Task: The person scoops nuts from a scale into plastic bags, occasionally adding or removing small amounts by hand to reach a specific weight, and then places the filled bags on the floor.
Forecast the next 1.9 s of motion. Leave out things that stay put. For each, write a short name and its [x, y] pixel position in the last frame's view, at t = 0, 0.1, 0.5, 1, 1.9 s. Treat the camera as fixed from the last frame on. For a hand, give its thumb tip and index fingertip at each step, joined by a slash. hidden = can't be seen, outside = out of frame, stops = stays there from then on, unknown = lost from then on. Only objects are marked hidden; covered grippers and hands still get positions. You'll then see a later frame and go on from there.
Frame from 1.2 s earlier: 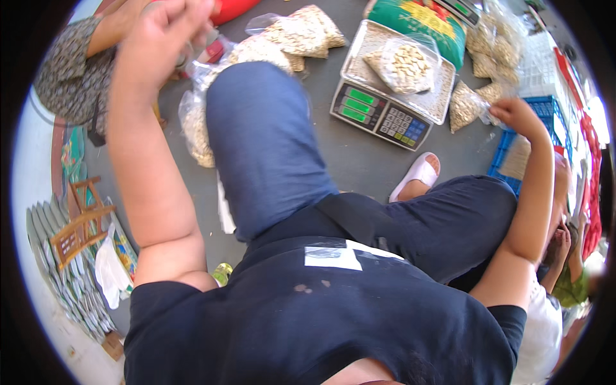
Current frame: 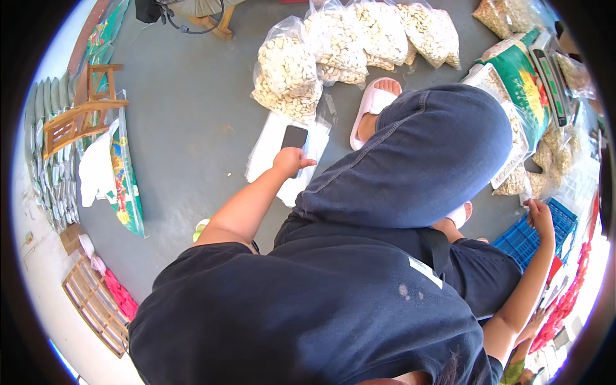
empty clear plastic bag: [306, 152] [306, 151] [315, 110] [589, 195] [540, 164]
left hand: [315, 163]/[297, 163] [314, 162]/[297, 165] [312, 114]/[307, 112] [602, 182]/[599, 183] [525, 174]/[527, 172]
right hand: [530, 200]/[525, 206] [531, 199]/[526, 205] [545, 205]/[549, 194] [578, 218]/[596, 187] [539, 161]/[537, 154]

